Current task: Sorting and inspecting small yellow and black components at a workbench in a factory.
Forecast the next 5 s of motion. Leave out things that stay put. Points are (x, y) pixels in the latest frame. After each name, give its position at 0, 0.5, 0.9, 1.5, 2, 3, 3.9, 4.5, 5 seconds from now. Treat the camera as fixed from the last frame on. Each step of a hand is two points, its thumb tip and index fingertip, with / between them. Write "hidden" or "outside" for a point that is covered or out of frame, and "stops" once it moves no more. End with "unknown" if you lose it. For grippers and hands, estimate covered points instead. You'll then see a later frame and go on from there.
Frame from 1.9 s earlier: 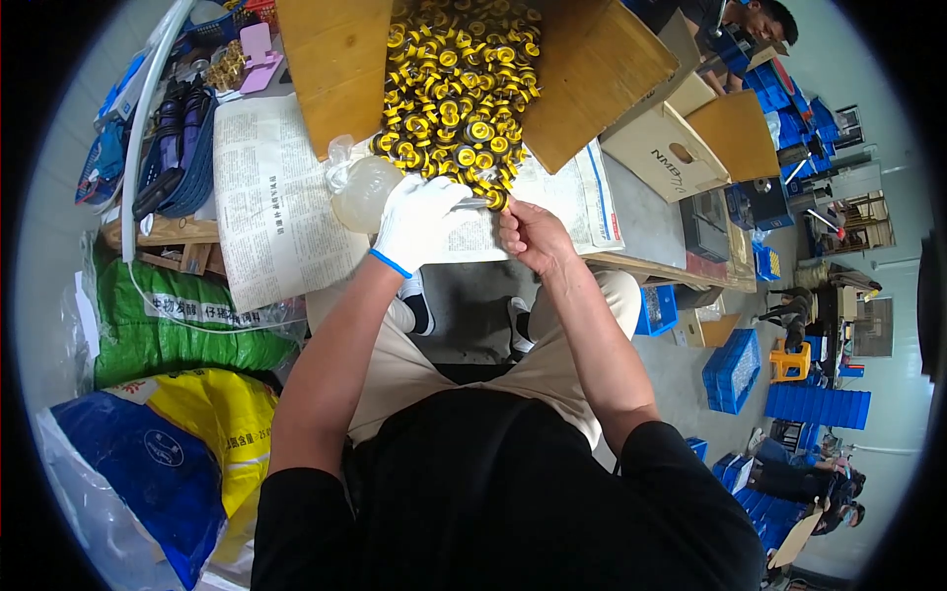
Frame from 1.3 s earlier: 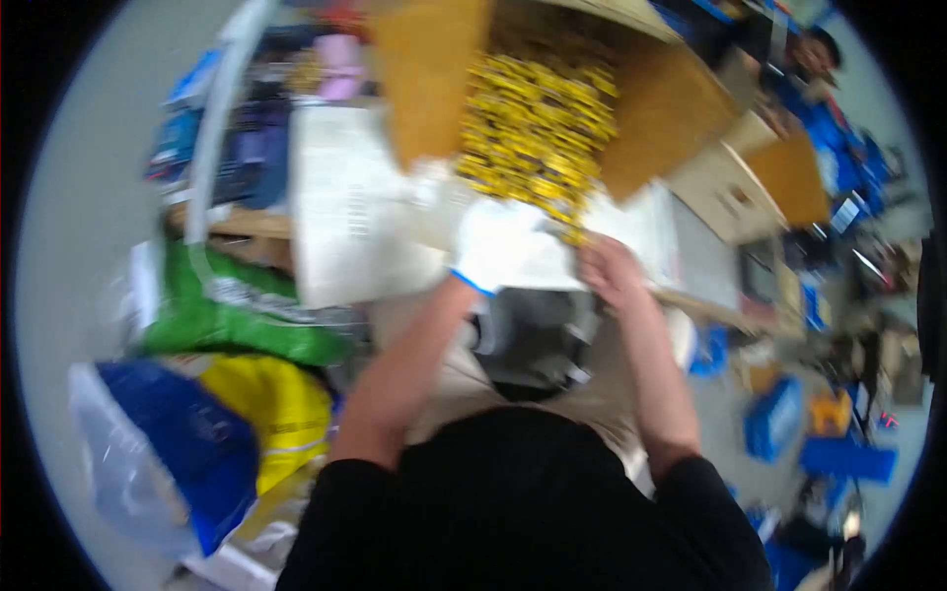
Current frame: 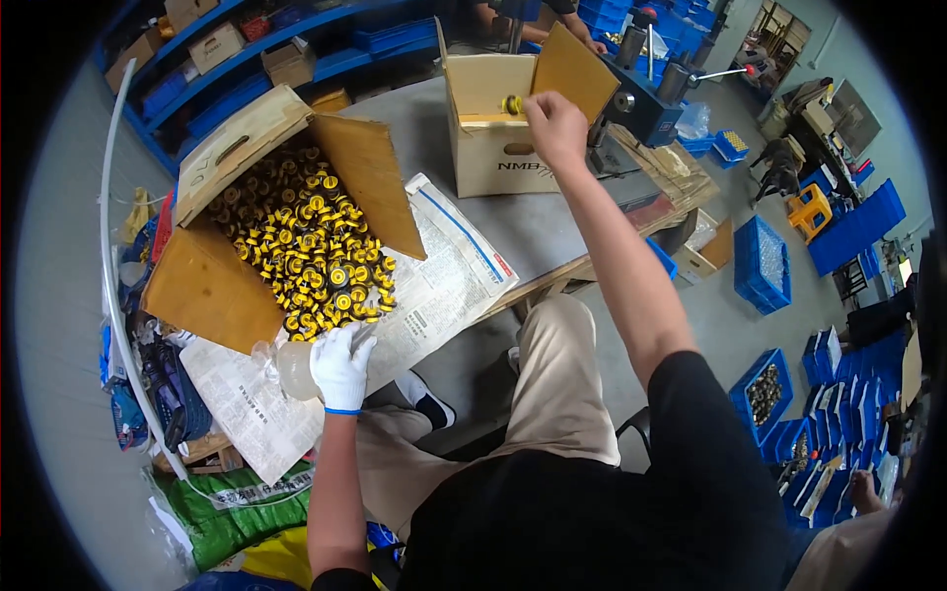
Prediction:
yellow and black wheel component: hidden hidden hidden (388, 297) (397, 306) (399, 305) (398, 306) (399, 306) (410, 300)
right hand: (523, 105)/(528, 112) (501, 124)/(502, 123) (502, 125)/(506, 121) (405, 302)/(400, 290) (409, 304)/(412, 297) (409, 299)/(410, 308) (405, 298)/(406, 311) (406, 297)/(409, 313) (412, 284)/(424, 298)

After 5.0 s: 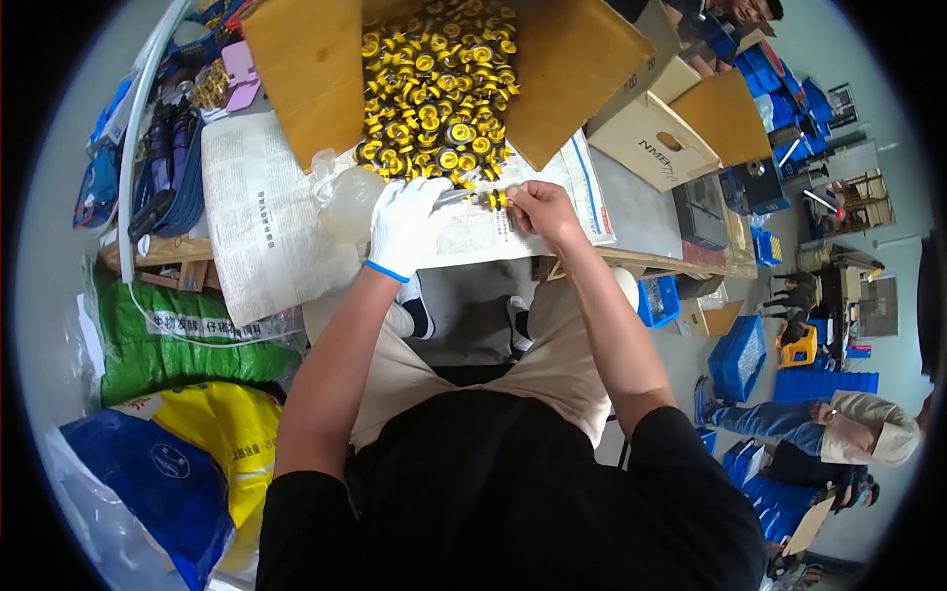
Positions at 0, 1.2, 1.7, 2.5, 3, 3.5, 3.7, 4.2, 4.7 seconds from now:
yellow and black wheel component: (497, 199) (508, 193) (485, 198) (481, 199) (478, 198) (481, 200) (484, 205) (561, 196) (609, 197)
left hand: (453, 209)/(445, 185) (448, 209)/(442, 189) (450, 214)/(446, 191) (451, 217)/(450, 199) (451, 216)/(450, 200) (450, 218)/(449, 200) (452, 217)/(450, 197) (444, 220)/(437, 199) (425, 217)/(416, 197)
right hand: (509, 186)/(511, 205) (526, 197)/(527, 196) (499, 199)/(496, 205) (493, 200)/(490, 207) (493, 197)/(491, 209) (494, 196)/(494, 214) (499, 200)/(500, 217) (565, 197)/(556, 203) (621, 202)/(608, 204)

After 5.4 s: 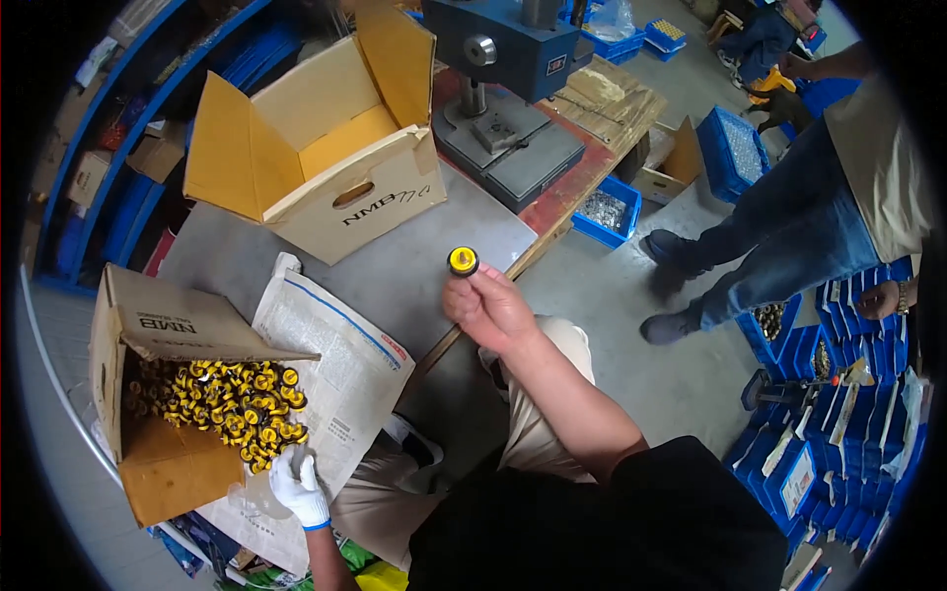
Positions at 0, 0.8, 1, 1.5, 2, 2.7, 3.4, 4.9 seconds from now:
yellow and black wheel component: (463, 262) (458, 256) (410, 276) (331, 383) (360, 112) hidden hidden hidden
left hand: (307, 458)/(292, 450) (315, 444)/(296, 437) (319, 448)/(298, 442) (320, 441)/(302, 435) (322, 446)/(302, 442) (324, 434)/(305, 425) (318, 443)/(300, 437) (317, 441)/(299, 435)
right hand: (470, 265)/(461, 271) (472, 258)/(463, 267) (427, 277)/(425, 290) (343, 382)/(347, 393) (363, 105)/(371, 96) (399, 116)/(407, 110) (330, 335)/(324, 323) (335, 383)/(339, 388)

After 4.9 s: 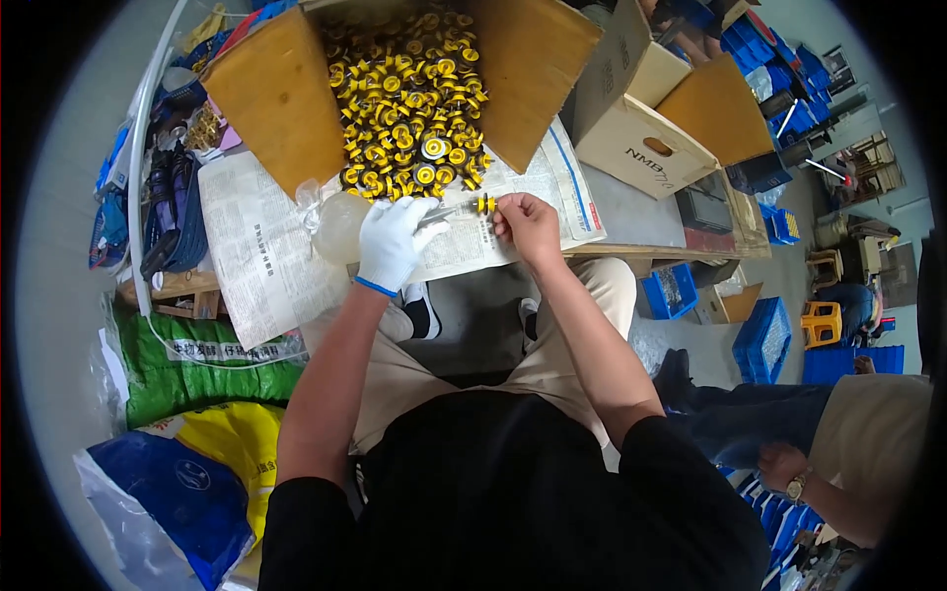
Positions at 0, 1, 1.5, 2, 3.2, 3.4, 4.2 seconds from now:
yellow and black wheel component: (485, 205) (469, 203) (472, 202) (472, 203) (503, 192) (504, 194) (471, 201)
right hand: (501, 201)/(497, 207) (482, 202)/(473, 211) (483, 201)/(476, 212) (484, 199)/(479, 215) (521, 200)/(525, 204) (522, 195)/(525, 197) (486, 200)/(481, 208)

